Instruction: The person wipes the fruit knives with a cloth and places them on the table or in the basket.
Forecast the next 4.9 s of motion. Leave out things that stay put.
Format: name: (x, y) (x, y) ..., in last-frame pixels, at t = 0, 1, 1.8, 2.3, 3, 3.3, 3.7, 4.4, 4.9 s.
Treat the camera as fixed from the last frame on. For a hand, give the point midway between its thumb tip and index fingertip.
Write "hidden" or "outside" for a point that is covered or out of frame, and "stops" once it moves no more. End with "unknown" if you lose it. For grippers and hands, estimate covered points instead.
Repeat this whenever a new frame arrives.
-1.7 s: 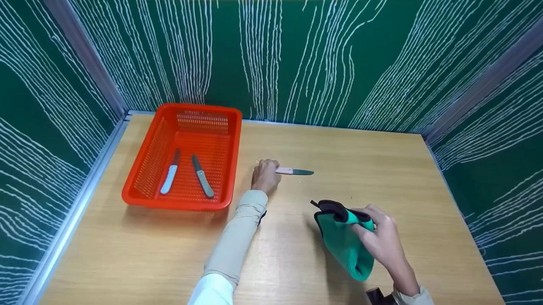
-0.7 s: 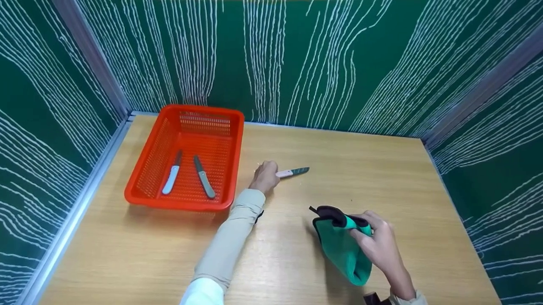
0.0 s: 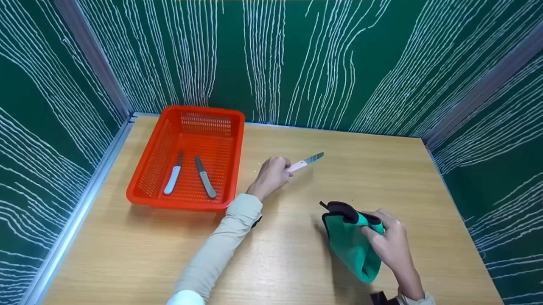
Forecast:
pink-handled fruit knife: (301, 164) (298, 198) (305, 217) (294, 219) (297, 216) (298, 219) (305, 223) (296, 226) (296, 222)
green cloth with black trim: (353, 238) (363, 221) (341, 223) (329, 213) (351, 231) (355, 227) (340, 231) (331, 224) (342, 238)
left hand: (304, 169) (294, 204) (300, 224) (302, 225) (287, 224) (291, 224) (299, 226) (299, 231) (287, 227)
right hand: (372, 219) (391, 207) (353, 207) (330, 222) (364, 222) (380, 210) (359, 215) (328, 232) (352, 230)

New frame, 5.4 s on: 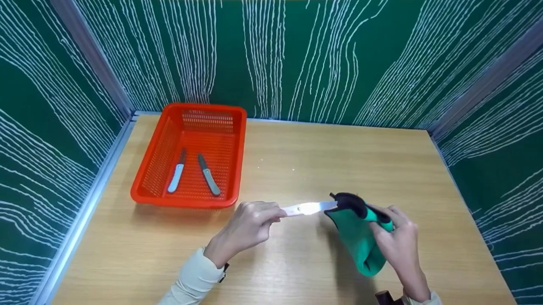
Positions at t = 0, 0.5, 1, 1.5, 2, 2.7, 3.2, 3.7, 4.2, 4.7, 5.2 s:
pink-handled fruit knife: (301, 209) (304, 213) (294, 213) (300, 217) (295, 210) (298, 213) (292, 220) (296, 218) (296, 212) (300, 215) (295, 205)
green cloth with black trim: (360, 230) (353, 215) (335, 210) (324, 216) (341, 232) (350, 217) (328, 221) (324, 226) (345, 238) (344, 241) (343, 243)
left hand: (293, 216) (299, 218) (305, 216) (294, 220) (288, 215) (294, 218) (300, 220) (290, 220) (290, 218) (289, 222) (289, 214)
right hand: (382, 211) (376, 200) (327, 216) (336, 218) (358, 214) (373, 201) (325, 225) (336, 220) (356, 217) stops

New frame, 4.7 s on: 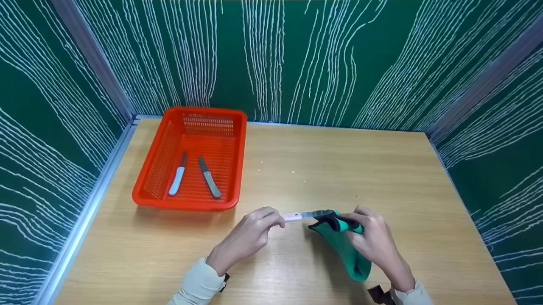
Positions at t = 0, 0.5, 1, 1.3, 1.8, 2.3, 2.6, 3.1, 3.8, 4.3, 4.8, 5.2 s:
pink-handled fruit knife: (300, 216) (295, 206) (291, 207) (295, 211) (299, 213) (296, 212) (293, 214) (299, 208) (296, 206) (295, 212) (298, 215) (300, 212)
green cloth with black trim: (344, 241) (343, 243) (345, 243) (349, 243) (365, 221) (336, 211) (334, 212) (337, 222) (356, 216) (336, 210) (335, 211) (341, 225)
left hand: (290, 223) (290, 216) (289, 214) (293, 215) (296, 213) (305, 212) (304, 212) (297, 209) (294, 208) (304, 211) (303, 213) (298, 212)
right hand: (356, 221) (356, 222) (360, 222) (363, 222) (387, 203) (331, 213) (323, 221) (348, 212) (380, 200) (328, 214) (331, 220) (353, 214)

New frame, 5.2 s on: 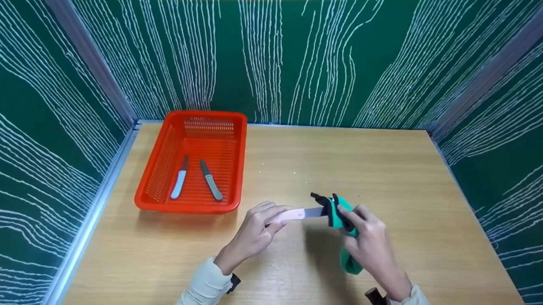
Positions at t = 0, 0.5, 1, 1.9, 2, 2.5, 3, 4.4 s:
pink-handled fruit knife: (302, 213) (296, 211) (302, 213) (298, 217) (300, 216) (286, 207) (296, 211) (286, 207)
green cloth with black trim: (343, 225) (359, 225) (330, 218) (335, 212) (334, 213) (341, 232) (343, 211) (342, 231)
left hand: (299, 214) (294, 211) (304, 213) (300, 216) (299, 216) (284, 209) (292, 212) (283, 210)
right hand: (354, 214) (380, 205) (338, 207) (332, 221) (334, 219) (362, 210) (364, 195) (350, 209)

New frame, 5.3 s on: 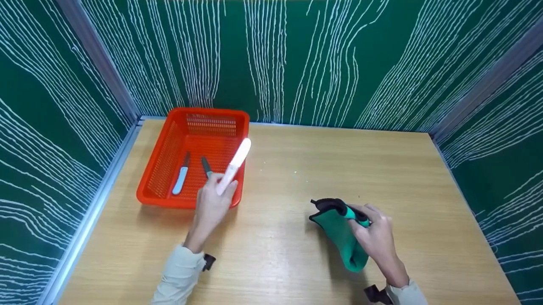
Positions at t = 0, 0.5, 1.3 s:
pink-handled fruit knife: (234, 166) (198, 164) (198, 175)
green cloth with black trim: (343, 231) (376, 208) (377, 219)
left hand: (242, 179) (209, 171) (211, 181)
right hand: (361, 209) (400, 189) (372, 226)

